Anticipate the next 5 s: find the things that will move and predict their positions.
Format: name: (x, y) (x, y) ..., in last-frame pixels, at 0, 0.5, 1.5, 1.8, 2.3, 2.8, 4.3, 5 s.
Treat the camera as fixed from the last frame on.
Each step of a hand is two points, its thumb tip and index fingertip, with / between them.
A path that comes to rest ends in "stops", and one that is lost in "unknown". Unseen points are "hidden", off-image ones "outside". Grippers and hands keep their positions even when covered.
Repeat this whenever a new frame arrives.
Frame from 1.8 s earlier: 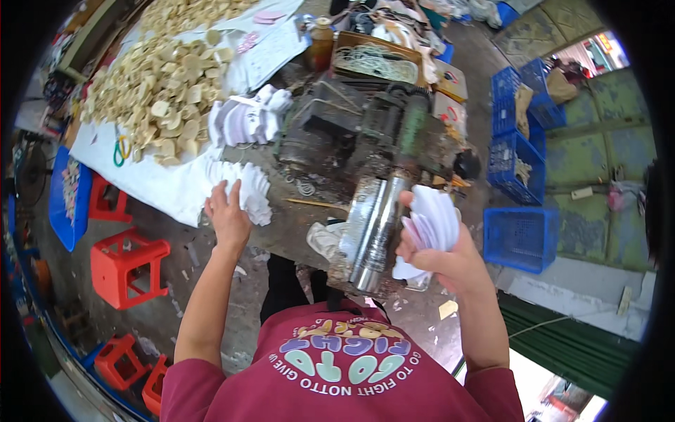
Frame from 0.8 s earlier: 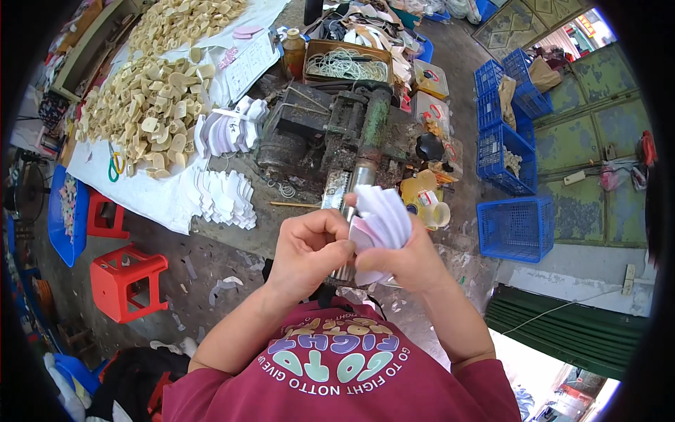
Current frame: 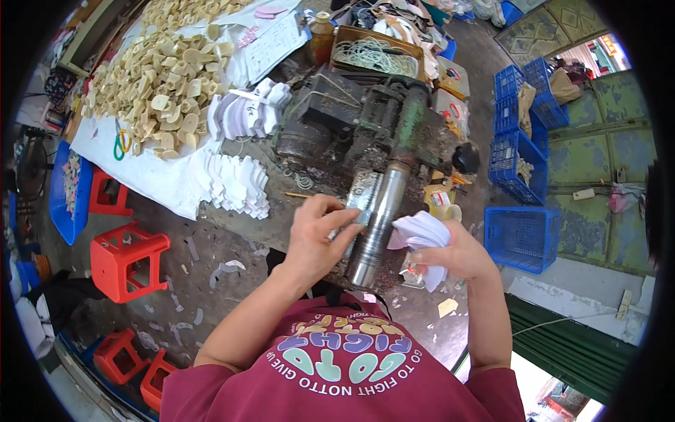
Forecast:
stack of white curved fabric cutouts: (426, 234) (440, 228) (478, 219) (452, 246) (452, 224) (430, 214) (447, 227) (405, 225)
pink and white curved cutout: (394, 236) (212, 167) hidden hidden hidden hidden hidden hidden
pink and white curved cutout: hidden hidden (386, 242) (411, 234) (334, 211) hidden hidden hidden
left hand: (353, 226)/(354, 212) (219, 185)/(219, 180) (365, 219)/(371, 222) (364, 230)/(365, 213) (307, 198)/(303, 195) (223, 187)/(216, 169) (213, 165)/(210, 163) (384, 241)/(389, 242)
right hand: (416, 259)/(406, 243) (447, 245)/(416, 202) (452, 238)/(447, 196) (440, 272)/(429, 246) (439, 243)/(427, 206) (405, 254)/(408, 205) (464, 237)/(427, 206) (373, 280)/(373, 213)

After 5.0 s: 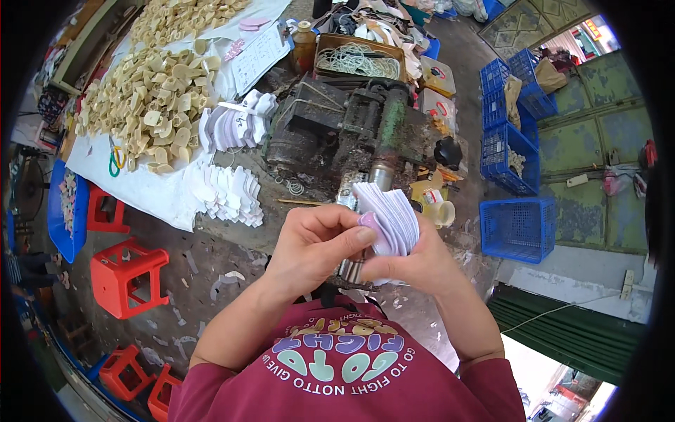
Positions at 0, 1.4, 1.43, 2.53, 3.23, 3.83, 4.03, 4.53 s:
stack of white curved fabric cutouts: (390, 219) (428, 219) (425, 217) (437, 239) (429, 225) (390, 215) (444, 205) (424, 235)
pink and white curved cutout: (370, 228) (182, 172) (182, 167) hidden hidden hidden hidden hidden
pink and white curved cutout: hidden hidden hidden (402, 233) (177, 170) hidden hidden hidden
pink and white curved cutout: hidden hidden hidden hidden hidden (366, 233) (366, 239) (393, 235)
left hand: (370, 236)/(375, 237) (188, 182)/(187, 179) (191, 188)/(190, 184) (339, 230)/(338, 211) (181, 183)/(180, 181) (356, 241)/(362, 240) (349, 224)/(353, 230) (336, 227)/(337, 208)
right hand: (362, 274)/(359, 211) (444, 237)/(405, 197) (440, 236)/(402, 195) (432, 258)/(418, 242) (453, 214)/(409, 199) (374, 245)/(368, 197) (413, 231)/(411, 192) (419, 257)/(408, 241)

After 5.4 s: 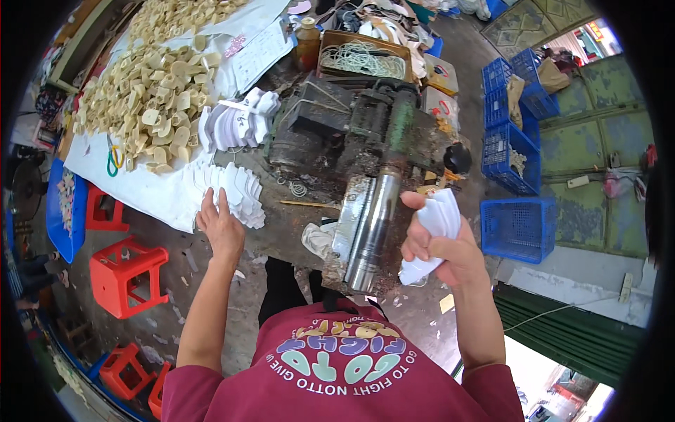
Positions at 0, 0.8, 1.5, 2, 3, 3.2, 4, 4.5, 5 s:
stack of white curved fabric cutouts: (438, 224) (410, 243) (409, 251) (393, 252) (391, 279) (402, 257) (394, 250) (423, 229) (431, 230)
left hand: (235, 210)/(234, 201) (388, 256)/(389, 263) (383, 251)/(386, 261) (378, 257)/(380, 261) (370, 270)/(376, 270) (357, 263)/(364, 261) (371, 265)/(374, 267) (372, 306)/(373, 315) (258, 293)/(250, 281)
right hand: (428, 249)/(408, 198) (370, 280)/(376, 212) (375, 301)/(373, 218) (364, 280)/(395, 203) (404, 232)/(363, 229) (413, 228)/(375, 212) (388, 258)/(363, 218) (443, 200)/(415, 185) (412, 251)/(406, 185)

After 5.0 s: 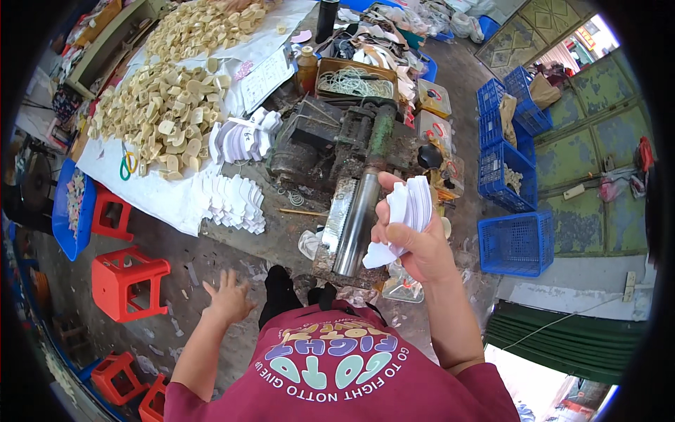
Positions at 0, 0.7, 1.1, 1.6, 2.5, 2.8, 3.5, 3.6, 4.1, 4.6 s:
stack of white curved fabric cutouts: (407, 213) (444, 236) (415, 242) (417, 225) (417, 251) (407, 239) (400, 219) (395, 219) (381, 232) (432, 236)
pink and white curved cutout: hidden (356, 235) (385, 238) (251, 183) hidden hidden hidden hidden hidden hidden
pink and white curved cutout: hidden hidden hidden hidden (372, 230) (380, 236) (222, 196) hidden hidden hidden
pink and white curved cutout: hidden hidden hidden hidden hidden hidden hidden hidden (367, 239) (396, 227)
left hand: (257, 293)/(249, 283) (350, 224)/(351, 224) (335, 230)/(336, 210) (240, 187)/(238, 187) (359, 235)/(360, 229) (336, 231)/(336, 214) (239, 210)/(242, 200) (244, 213)/(246, 195) (361, 242)/(361, 247) (351, 233)/(351, 218)
right hand: (388, 227)/(386, 180) (424, 241)/(413, 213) (406, 259)/(393, 241) (425, 224)/(396, 205) (408, 253)/(395, 220) (400, 253)/(388, 239) (397, 229)/(379, 202) (383, 245)/(373, 204) (367, 283)/(347, 215) (418, 246)/(402, 235)

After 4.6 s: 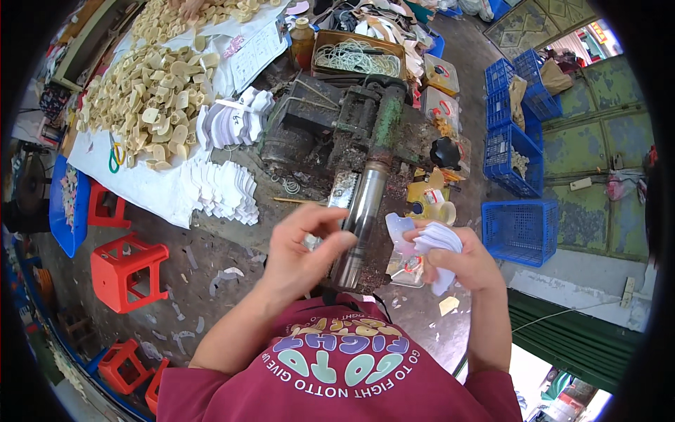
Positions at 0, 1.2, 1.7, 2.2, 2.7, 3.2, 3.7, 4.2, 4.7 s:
stack of white curved fabric cutouts: (440, 245) (390, 231) (432, 257) (428, 231) (419, 222) (389, 233) (422, 240) (428, 269) (418, 234)
pink and white curved cutout: hidden (367, 235) (388, 246) (331, 223) hidden hidden hidden hidden hidden
pink and white curved cutout: hidden hidden hidden hidden hidden hidden hidden (388, 244) (337, 230)
left hand: (349, 239)/(349, 222) (352, 243)/(356, 240) (358, 241)/(359, 232) (308, 212)/(305, 208) (226, 196)/(225, 190) (361, 244)/(363, 245) (389, 245)/(395, 250) (378, 249)/(378, 246) (326, 223)/(325, 212)
right hand: (424, 257)/(407, 240) (359, 265)/(363, 203) (420, 268)/(402, 241) (421, 223)/(402, 213) (409, 240)/(394, 192) (361, 271)/(361, 206) (411, 244)/(407, 214) (427, 274)/(411, 234) (407, 235)/(395, 217)

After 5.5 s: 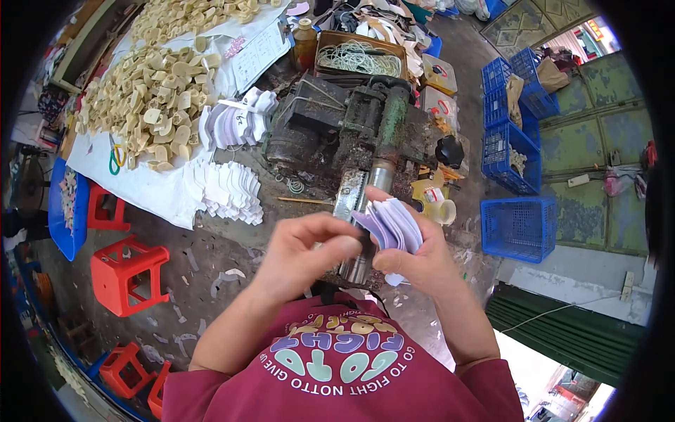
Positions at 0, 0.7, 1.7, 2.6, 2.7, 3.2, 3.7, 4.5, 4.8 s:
stack of white curved fabric cutouts: (393, 226) (442, 247) (409, 223) (445, 242) (439, 241) (446, 215) (408, 219) (434, 240) (419, 225)
pink and white curved cutout: (368, 225) (399, 233) hidden hidden hidden hidden hidden hidden hidden
pink and white curved cutout: hidden hidden hidden (405, 241) (403, 242) (282, 201) hidden hidden hidden
pink and white curved cutout: hidden hidden hidden hidden hidden hidden (387, 225) (403, 240) (341, 215)
left hand: (343, 234)/(345, 230) (371, 248)/(372, 233) (209, 200)/(204, 190) (328, 227)/(330, 223) (321, 225)/(322, 217) (253, 198)/(252, 199) (231, 201)/(228, 191) (340, 230)/(336, 213) (340, 226)/(338, 213)
right hand: (370, 266)/(371, 195) (431, 264)/(411, 233) (391, 247)/(385, 203) (432, 258)/(418, 236) (428, 255)/(414, 236) (444, 217)/(415, 204) (392, 249)/(383, 199) (424, 246)/(411, 239) (409, 229)/(397, 222)

